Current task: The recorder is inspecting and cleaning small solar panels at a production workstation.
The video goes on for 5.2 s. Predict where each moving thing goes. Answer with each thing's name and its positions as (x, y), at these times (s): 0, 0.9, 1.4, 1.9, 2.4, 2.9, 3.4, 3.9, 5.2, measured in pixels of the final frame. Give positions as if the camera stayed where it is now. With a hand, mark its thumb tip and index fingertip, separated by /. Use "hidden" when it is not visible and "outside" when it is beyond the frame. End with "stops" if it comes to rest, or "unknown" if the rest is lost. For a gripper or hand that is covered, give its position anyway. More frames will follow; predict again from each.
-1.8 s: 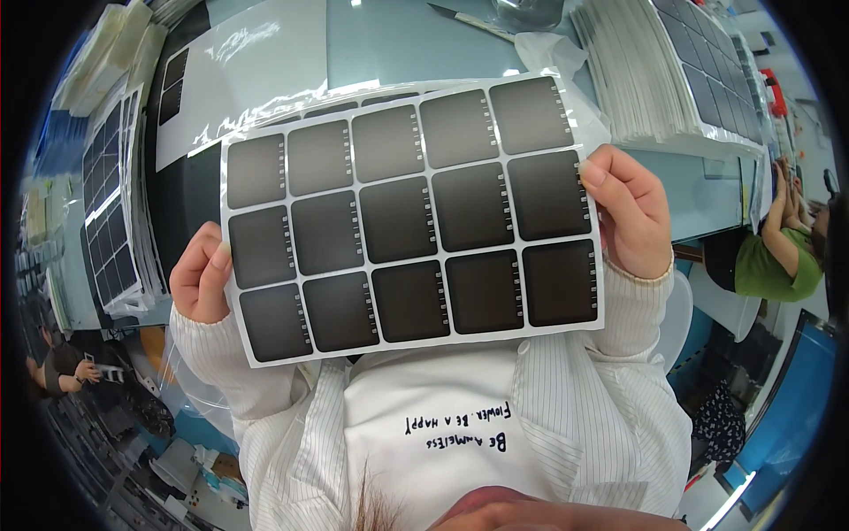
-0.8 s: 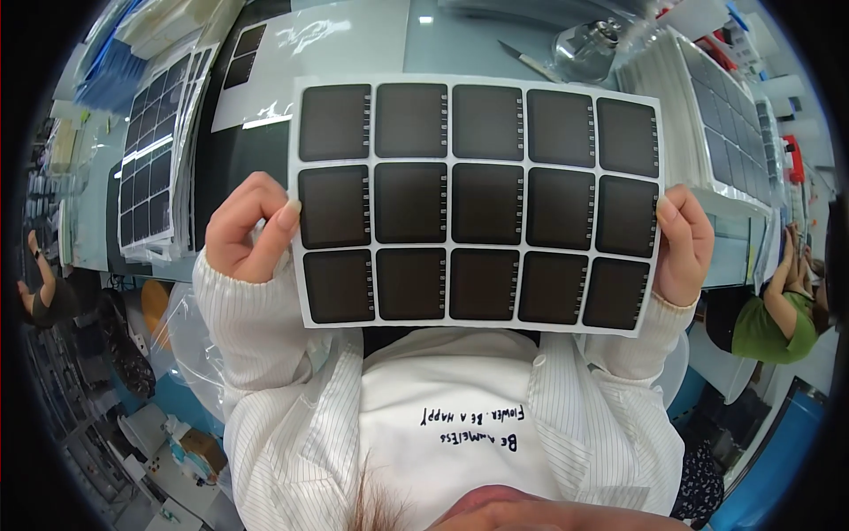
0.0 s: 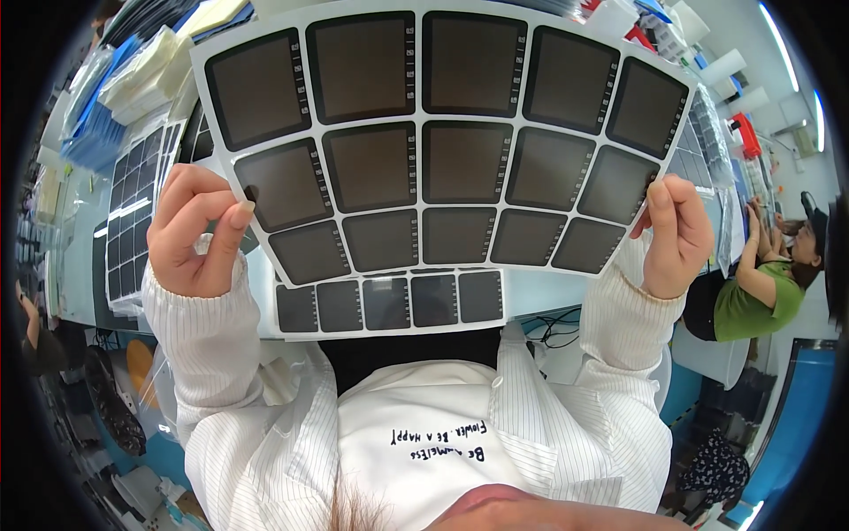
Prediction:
white sheet of fifteen dark solar panels: (464, 162) (665, 130) (659, 128) (650, 122) stops
white sheet of fifteen dark solar panels: (387, 295) (387, 295) (387, 295) (387, 295) (387, 295) (387, 295) (387, 295) (392, 250) (379, 250)
clear plastic protective film: (387, 295) (387, 295) (387, 295) (387, 295) (387, 295) (387, 295) (423, 241) (432, 243) (214, 392)
left hand: (249, 206)/(236, 211) (595, 95)/(575, 100) (581, 117)/(543, 130) (458, 207)/(458, 166) (460, 210)/(454, 160) (464, 212)/(460, 159) (467, 199)/(474, 186) (408, 270)/(420, 256) (151, 378)/(156, 384)
right hand: (656, 190)/(646, 181) (718, 122)/(714, 130) (708, 125)/(704, 132) (712, 130)/(707, 138) (547, 216)/(546, 192) (496, 176)/(494, 148) (498, 161)/(493, 150) (485, 157)/(485, 165) (499, 162)/(496, 164)

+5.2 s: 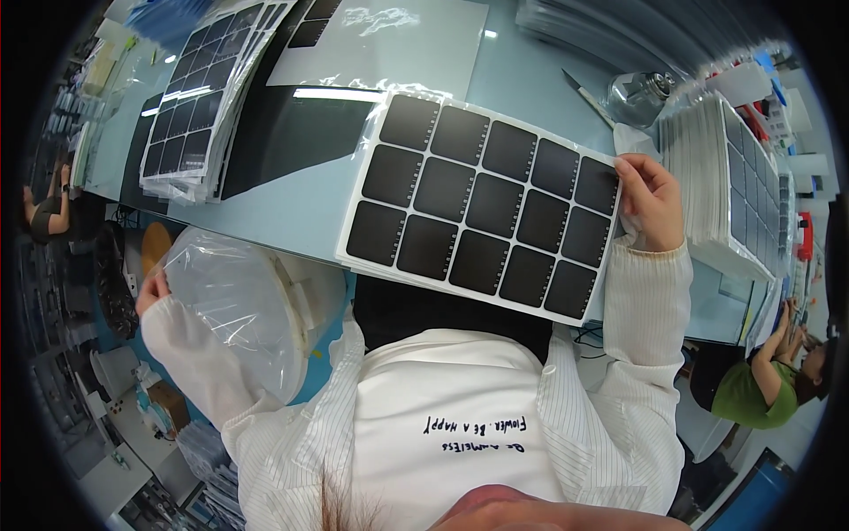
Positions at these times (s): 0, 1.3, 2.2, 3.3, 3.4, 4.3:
white sheet of fifteen dark solar panels: (494, 206) (479, 242) (495, 240) (535, 208) (535, 208) (565, 163)
clear plastic protective film: (225, 299) (198, 291) stops
left hand: (161, 269)/(164, 277) (324, 213)/(311, 225) (325, 204)/(311, 221) (348, 159)/(336, 184) (350, 161)/(338, 185) (360, 149)/(346, 157)
right hand: (621, 165)/(614, 165) (628, 261)/(629, 281) (652, 265)/(651, 285) (680, 229)/(674, 245) (681, 230)/(676, 246) (695, 236)/(686, 245)

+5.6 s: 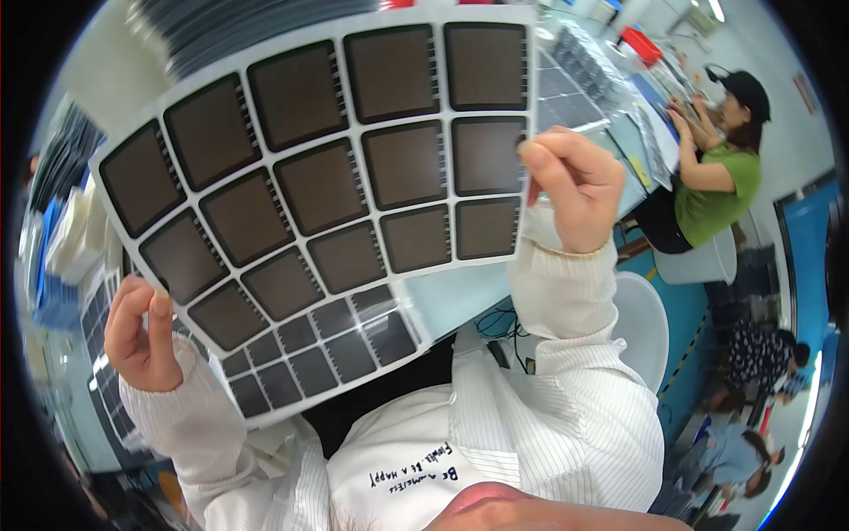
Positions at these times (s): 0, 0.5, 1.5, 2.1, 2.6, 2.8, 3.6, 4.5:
white sheet of fifteen dark solar panels: (321, 186) (481, 96) (504, 96) (498, 99) (513, 70) stops
white sheet of fifteen dark solar panels: (316, 348) (316, 348) (316, 348) (316, 348) (316, 348) (316, 348) (316, 348) (296, 320)
clear plastic protective film: (321, 345) (321, 345) (321, 345) (321, 345) (321, 345) (321, 345) (321, 345) (299, 318)
left hand: (156, 310)/(156, 316) (361, 64)/(352, 89) (443, 92)/(433, 113) (370, 201)/(356, 188) (372, 251)/(358, 214) (378, 249)/(361, 213) (376, 243)/(360, 213) (262, 202)/(260, 200)
right hand: (527, 148)/(519, 153) (588, 66)/(583, 75) (570, 58)/(569, 65) (572, 56)/(575, 65) (544, 120)/(543, 109) (402, 213)/(391, 190) (387, 201)/(377, 185) (369, 166)/(365, 156)

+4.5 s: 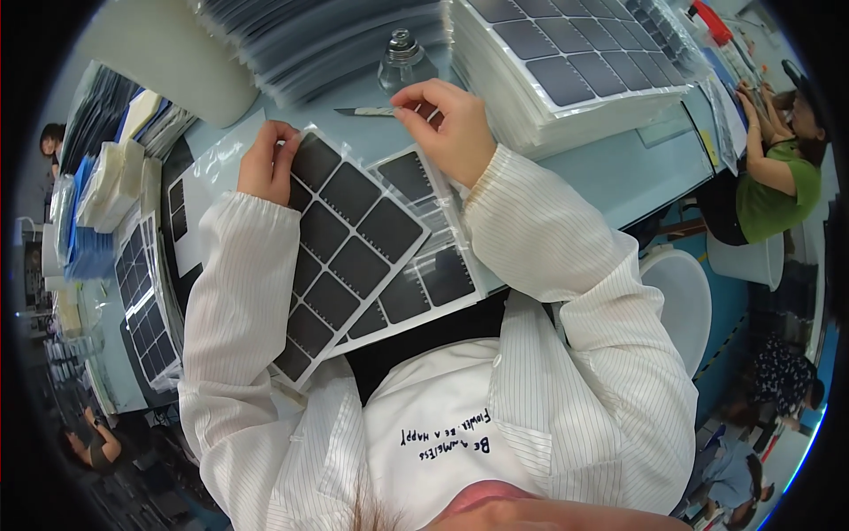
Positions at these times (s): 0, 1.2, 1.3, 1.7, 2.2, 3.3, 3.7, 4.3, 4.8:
white sheet of fifteen dark solar panels: (322, 252) (326, 264) (336, 256) (356, 251) (361, 245) (371, 252) (377, 245) (335, 273) (340, 286)
clear plastic protective film: (325, 250) (329, 261) (340, 253) (359, 248) (363, 238) (265, 457) (252, 441) (205, 416) (205, 416)
left hand: (294, 141)/(292, 139) (275, 292)/(267, 277) (324, 260)/(317, 236) (393, 153)/(397, 127) (387, 164)/(391, 154) (233, 487)/(242, 487) (207, 454)/(208, 451) (252, 319)/(249, 329) (250, 330)/(250, 340)
right hand: (403, 113)/(400, 103) (415, 194)/(397, 159) (414, 182)/(400, 147) (422, 156)/(407, 130) (408, 138)/(409, 148) (437, 120)/(437, 131) (444, 114)/(441, 124) (463, 191)/(461, 195) (448, 233)/(460, 238)

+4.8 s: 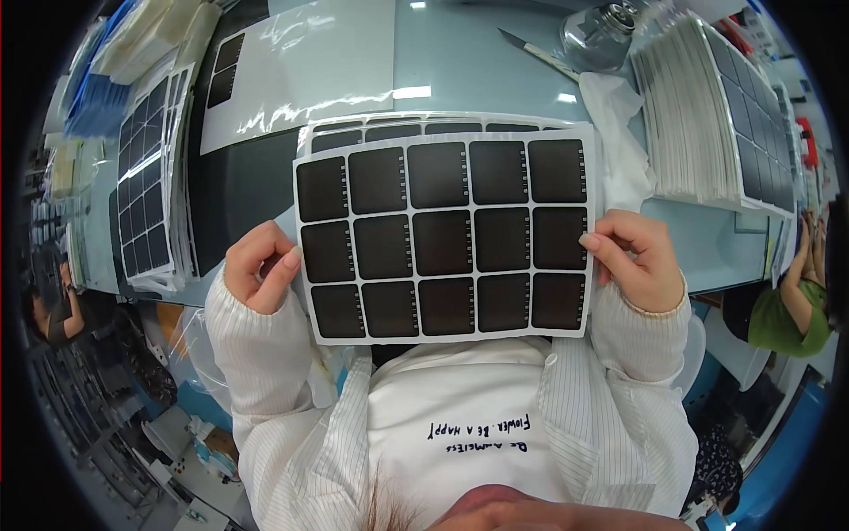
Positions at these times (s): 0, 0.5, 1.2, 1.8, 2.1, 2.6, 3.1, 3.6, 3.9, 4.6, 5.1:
white sheet of fifteen dark solar panels: (443, 242) (436, 242) (449, 263) (450, 259) (459, 253) (473, 251) (480, 243) (484, 235) (487, 234) (478, 236) (453, 230)
left hand: (293, 255)/(285, 264) (286, 258)/(282, 270) (279, 275)/(273, 290) (267, 265)/(270, 282) (272, 254)/(278, 273) (279, 249)/(287, 269) (288, 235)/(294, 255) (287, 223)/(295, 244) (289, 223)/(295, 246) (280, 236)/(288, 255) (238, 283)/(244, 284)
right hand: (589, 237)/(592, 246) (585, 245)/(594, 253) (617, 274)/(623, 283) (617, 273)/(624, 284) (628, 253)/(631, 276) (650, 249)/(647, 271) (666, 227)/(659, 252) (666, 218)/(659, 243) (668, 217)/(660, 241) (664, 224)/(656, 246) (653, 242)/(648, 244)

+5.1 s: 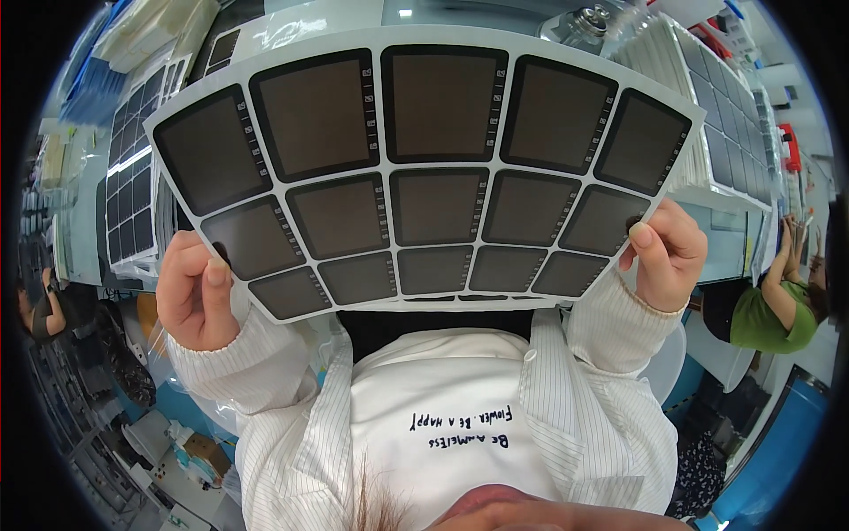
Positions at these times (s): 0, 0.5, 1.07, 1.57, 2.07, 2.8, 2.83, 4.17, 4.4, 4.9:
white sheet of fifteen dark solar panels: (438, 206) (449, 201) (405, 205) (422, 189) (482, 128) (587, 133) (592, 134) (720, 120) (718, 118) (709, 114)
left hand: (224, 255)/(229, 258) (231, 248)/(233, 250) (208, 261)/(212, 265) (198, 252)/(206, 255) (187, 203)/(187, 212) (293, 151)/(268, 164) (302, 148)/(277, 162) (591, 138)/(575, 126) (533, 171)/(553, 132) (530, 170)/(545, 124)
right hand: (632, 229)/(628, 233) (645, 240)/(633, 234) (617, 229)/(617, 234) (654, 226)/(641, 226) (707, 212)/(694, 214) (742, 237)/(734, 223) (742, 236)/(735, 223) (779, 143)/(771, 141) (778, 144)/(769, 140) (795, 170)/(789, 164)

